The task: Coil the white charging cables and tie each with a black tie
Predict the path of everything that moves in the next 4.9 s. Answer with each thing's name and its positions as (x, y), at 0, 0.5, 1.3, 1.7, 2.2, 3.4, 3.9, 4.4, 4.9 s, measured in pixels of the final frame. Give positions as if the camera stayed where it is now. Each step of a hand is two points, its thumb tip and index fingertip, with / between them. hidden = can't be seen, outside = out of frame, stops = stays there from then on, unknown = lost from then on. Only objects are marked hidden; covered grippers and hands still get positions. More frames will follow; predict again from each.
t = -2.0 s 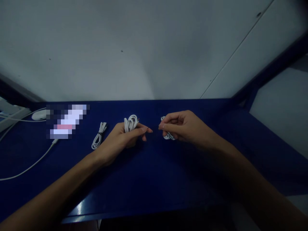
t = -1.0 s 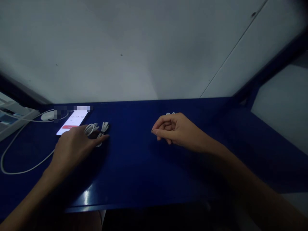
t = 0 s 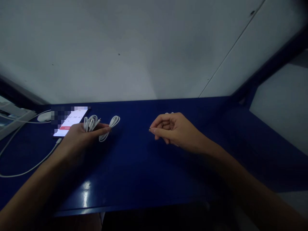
coiled white USB charging cable: (91, 124) (102, 123) (133, 125) (135, 130) (133, 129) (118, 124) (120, 124) (125, 124) (126, 122)
black twist tie: hidden hidden (147, 129) (146, 129) (146, 126) (151, 124) (150, 126) (147, 124) (147, 125)
left hand: (111, 128)/(109, 128) (124, 126)/(118, 126) (145, 130)/(142, 133) (144, 130)/(136, 138) (145, 127)/(142, 131) (147, 125)/(145, 125) (147, 127)/(145, 127) (147, 126)/(144, 129) (148, 126)/(142, 132)
right hand: (149, 132)/(151, 134) (149, 135)/(148, 136) (151, 130)/(149, 132) (152, 129)/(149, 135) (153, 126)/(150, 133) (153, 124)/(155, 127) (151, 125)/(154, 128) (150, 125)/(150, 129) (148, 125)/(147, 129)

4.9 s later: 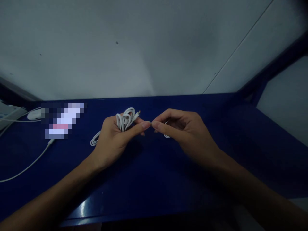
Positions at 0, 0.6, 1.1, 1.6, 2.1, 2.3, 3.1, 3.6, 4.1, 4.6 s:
coiled white USB charging cable: (127, 120) (127, 123) (122, 115) (123, 114) (147, 128) (151, 130) (151, 128) (148, 130) (145, 131) (142, 127)
left hand: (152, 125)/(145, 132) (148, 125)/(142, 128) (128, 103)/(139, 107) (125, 109)/(133, 106) (150, 124)/(148, 115) (150, 123)/(150, 117) (151, 127)/(148, 122) (143, 116)/(145, 123) (139, 117)/(138, 126) (137, 114)/(137, 121)
right hand: (152, 124)/(151, 129) (151, 132)/(153, 137) (154, 130)/(155, 131) (154, 133)/(154, 133) (151, 126)/(151, 125) (150, 127)/(152, 125) (150, 124)/(150, 125) (150, 120)/(151, 124) (154, 114)/(151, 131) (152, 115)/(149, 128)

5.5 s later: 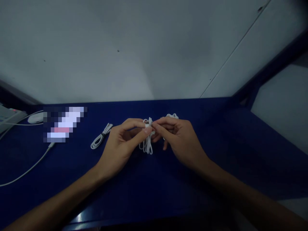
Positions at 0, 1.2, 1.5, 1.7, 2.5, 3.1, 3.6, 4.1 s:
left hand: (154, 130)/(153, 129) (148, 132)/(146, 118) (150, 135)/(147, 121) (150, 134)/(147, 119) (144, 123)/(144, 122) (143, 121)/(142, 120) (145, 123)/(144, 122) (147, 125)/(147, 121)
right hand: (151, 125)/(148, 128) (150, 128)/(151, 126) (143, 134)/(150, 131) (143, 134)/(150, 130) (150, 127)/(153, 117) (149, 126)/(149, 127) stops

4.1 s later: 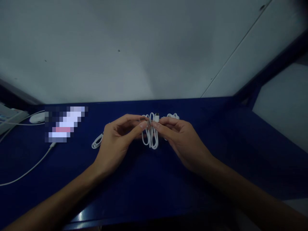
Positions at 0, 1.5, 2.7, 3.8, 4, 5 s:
left hand: (148, 124)/(148, 120) (150, 126)/(152, 119) (150, 128)/(150, 121) (152, 132)/(152, 127) (152, 132)/(153, 126) (152, 129)/(154, 122)
right hand: (153, 126)/(151, 125) (154, 123)/(148, 125) (152, 128)/(150, 126) (150, 131)/(155, 133) (150, 132)/(155, 133) (151, 129)/(154, 131)

